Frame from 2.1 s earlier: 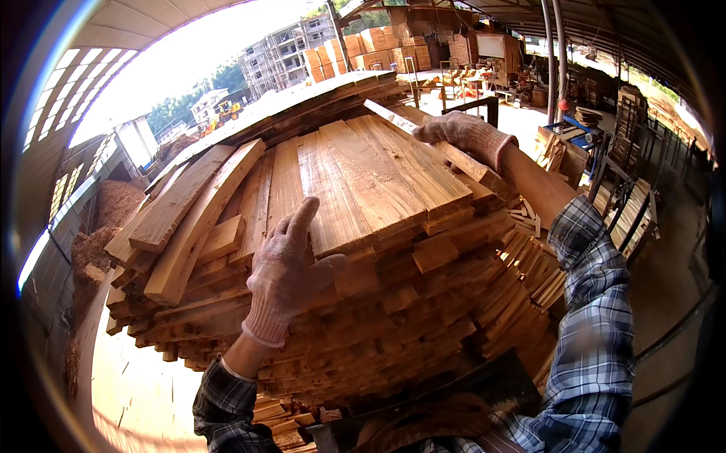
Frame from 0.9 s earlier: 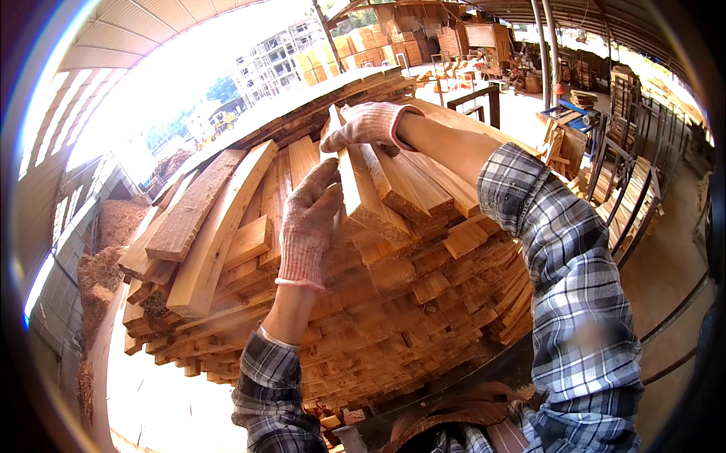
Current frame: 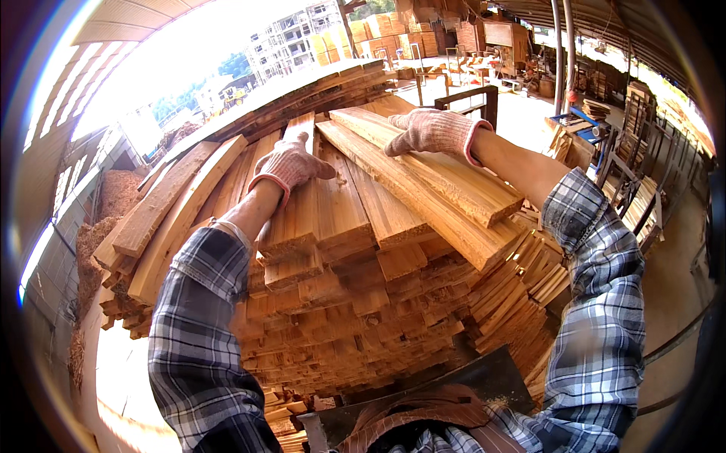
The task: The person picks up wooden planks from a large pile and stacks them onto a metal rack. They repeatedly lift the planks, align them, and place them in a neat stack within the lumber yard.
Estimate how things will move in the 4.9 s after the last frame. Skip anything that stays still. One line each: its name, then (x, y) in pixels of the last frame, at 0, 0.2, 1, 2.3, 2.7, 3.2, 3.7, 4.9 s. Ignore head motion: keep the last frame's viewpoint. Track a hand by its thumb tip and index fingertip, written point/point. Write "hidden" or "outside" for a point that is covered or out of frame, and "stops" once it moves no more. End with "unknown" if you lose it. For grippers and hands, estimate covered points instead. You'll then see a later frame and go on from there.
long wide wooden plank: (403, 189) (403, 196) (420, 183) (295, 224) (296, 206) stops
smooth wooden plank: (425, 162) (436, 168) (437, 165) (308, 193) (316, 146) (323, 107) (325, 123) (250, 149)
wavy-grained wooden plank: (290, 204) (281, 208) (231, 190) (121, 324) (123, 266) (166, 210) (185, 212) (214, 192)
streaked wooden plank: (293, 187) (284, 191) (243, 192) hidden hidden hidden hidden (227, 183)
left hand: (324, 177)/(294, 139) (305, 187)/(285, 153) (251, 177)/(244, 166) (114, 343)/(126, 303) (121, 317)/(138, 283) (145, 249)/(180, 218) (155, 236)/(199, 233) (217, 154)/(223, 148)
right hand: (380, 161)/(390, 129) (396, 162)/(403, 148) (400, 164)/(427, 105) (376, 216)/(318, 175) (353, 178)/(326, 136) (356, 119)/(318, 96) (326, 133)/(296, 130) (222, 134)/(235, 141)

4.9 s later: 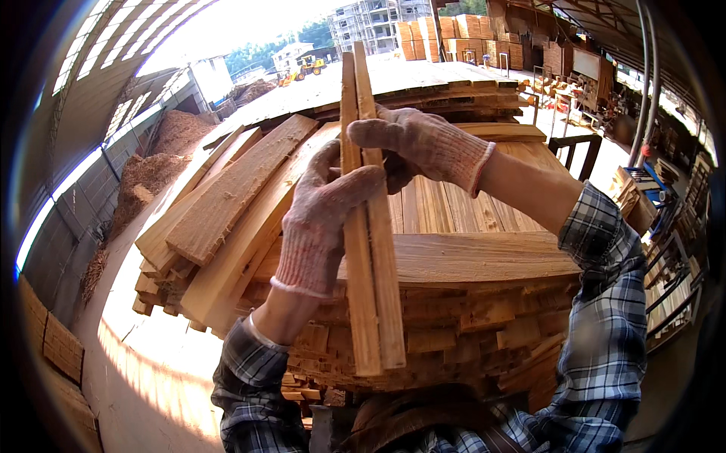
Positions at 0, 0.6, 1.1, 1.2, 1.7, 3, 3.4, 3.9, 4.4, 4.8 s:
wavy-grained wooden plank: (356, 215) (425, 238) (425, 238) (425, 238) (425, 238) (425, 238) (397, 206) (394, 217) (356, 228) (360, 223)
streaked wooden plank: (379, 210) (513, 210) (495, 242) (495, 242) (495, 242) (495, 242) (442, 216) (419, 219) stops
thick plank with dark end: (261, 226) (261, 226) (258, 231) (270, 219) (421, 167) (569, 197) (559, 204) (557, 220) (529, 219) (527, 210)
rough sawdust-covered plank: (244, 187) (244, 187) (244, 187) (244, 187) (315, 191) (478, 205) stops
left hand: (379, 169)/(365, 147) (419, 246)/(401, 184) (186, 309)/(199, 290) (196, 309)/(213, 289) (277, 288)/(323, 266) (383, 262)/(366, 243) (481, 210)/(474, 191) (466, 197)/(456, 173) (358, 187)/(335, 168) (355, 193)/(348, 179)
right hand: (369, 129)/(372, 137) (503, 170)/(502, 132) (272, 183)/(296, 165) (281, 177)/(303, 154) (406, 122)/(420, 114) (555, 168)/(559, 141) (564, 168)/(567, 144) (556, 173)/(558, 156) (508, 175)/(514, 145) (519, 171)/(531, 144)

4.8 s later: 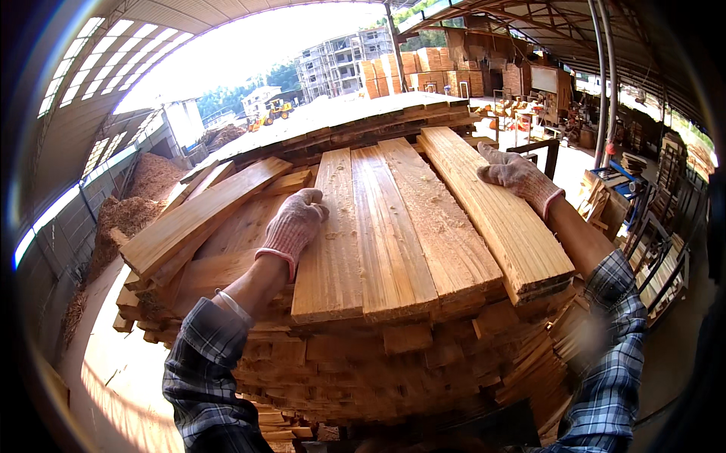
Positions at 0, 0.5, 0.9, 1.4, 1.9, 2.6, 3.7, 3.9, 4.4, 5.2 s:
wavy-grained wooden plank: (332, 232) (331, 231) (334, 234) (329, 229) (325, 236) (309, 223) (290, 227) stops
thick plank with dark end: (490, 206) (474, 204) (466, 202) (464, 204) (471, 205) (446, 214) stops
light yellow wooden plank: hidden hidden hidden hidden hidden (522, 226) (495, 210) stops
broad plank with bark end: (204, 213) (204, 213) (204, 213) (204, 213) (204, 213) (204, 213) (254, 190) (300, 182) (405, 181) (506, 194)
brownish wooden plank: hidden hidden hidden hidden hidden hidden (235, 238) (267, 240) (315, 236) (292, 234)
left hand: (326, 208)/(319, 198) (322, 208)/(320, 196) (314, 212)/(313, 191) (312, 174)/(315, 180) (319, 197)/(317, 189) (310, 201)/(314, 193) (166, 230)/(176, 203) (198, 201)/(217, 198) (261, 200)/(264, 197) (314, 204)/(293, 207)
right hand: (477, 171)/(486, 148) (468, 167)/(477, 148) (466, 166)/(478, 140) (470, 168)/(480, 170) (461, 171)/(473, 148) (486, 185)/(481, 172) (241, 181)/(253, 168) (275, 172)/(272, 162) (416, 152)/(402, 149) (519, 183)/(509, 151)

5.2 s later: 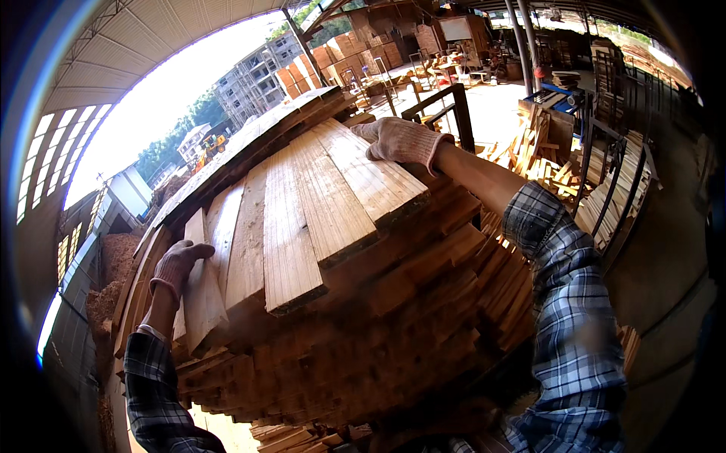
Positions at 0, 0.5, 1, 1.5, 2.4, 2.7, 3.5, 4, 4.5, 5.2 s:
brownish wooden plank: (204, 277) (231, 195) (404, 161) (399, 149) (299, 179) hidden hidden hidden hidden hidden
narrow wooden plank: (123, 316) (123, 316) (123, 316) (123, 316) (123, 316) (123, 316) (140, 305) (173, 265) (300, 196) (282, 163)
thin narrow wooden plank: (112, 312) (112, 312) (112, 312) (112, 312) (112, 312) (112, 312) (108, 313) (112, 313) (119, 299) (124, 286)
left hand: (209, 249)/(199, 255) (191, 134)/(193, 139) (196, 281)/(191, 260) (193, 272)/(175, 247) (323, 293)/(291, 251) (137, 393)/(111, 371) (105, 326)/(109, 315) (121, 346)/(113, 325) (122, 353)/(114, 331) (122, 363)/(114, 336)
right hand: (370, 156)/(355, 129) (225, 161)/(247, 158) (394, 141)/(398, 136) (389, 119)/(402, 125) (342, 263)/(327, 226) (310, 270)/(302, 220) (131, 312)/(138, 295) (159, 284)/(150, 218) (289, 222)/(285, 179) (286, 161)/(259, 165)

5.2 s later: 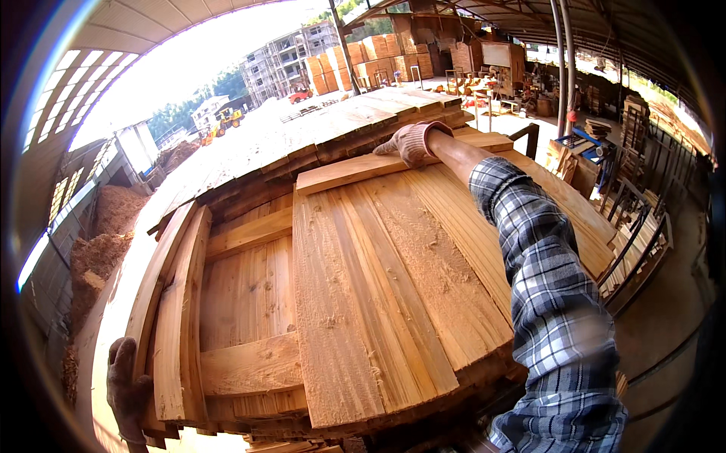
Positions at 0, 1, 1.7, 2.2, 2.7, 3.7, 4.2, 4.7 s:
narrow wooden plank: (403, 159) (378, 165) (410, 145) stops
thin narrow wooden plank: (157, 277) (143, 299) (116, 283) (405, 153) (470, 263) (513, 241) (526, 246) (513, 259)
left hand: (143, 387)/(131, 348) (141, 393)/(125, 357) (81, 313)/(101, 308) outside/(235, 381) (365, 292)/(355, 254) (412, 332)/(365, 296) (391, 325)/(373, 294) (421, 322)/(393, 298)
right hand: (423, 160)/(377, 153) (367, 171)/(333, 158) (177, 224)/(200, 221) (275, 134)/(323, 107) (551, 256)/(511, 220) (526, 267)/(500, 215) (555, 245)/(562, 216) (552, 253)/(555, 218)

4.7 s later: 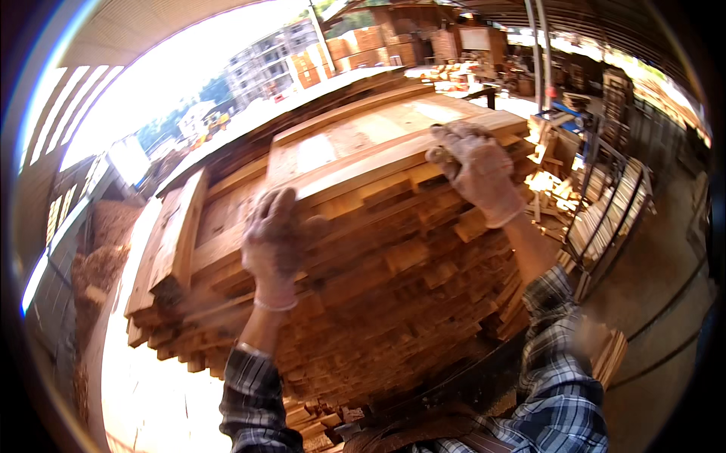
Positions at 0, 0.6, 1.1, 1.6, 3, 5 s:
thin narrow wooden plank: (386, 159) (313, 173) stops
thick plank with dark knot: (181, 232) (181, 232) (211, 234) (257, 228) (243, 238) (244, 248)
rough-edged pale plank: (154, 259) (154, 259) (154, 259) (154, 259) (242, 219) (286, 165)
flat reddish wooden plank: (150, 300) (150, 300) (181, 294) (166, 294) (167, 283) (167, 290)
left hand: (318, 214)/(292, 192) (110, 260)/(102, 249) (159, 251)/(165, 248) (145, 251)/(148, 249) (152, 252)/(158, 260) (156, 252)/(162, 256)
right hand: (432, 154)/(438, 131) (170, 235)/(189, 169) (181, 237)/(200, 202) (229, 210)/(232, 196) (237, 198)/(248, 157) (232, 227)/(239, 225)

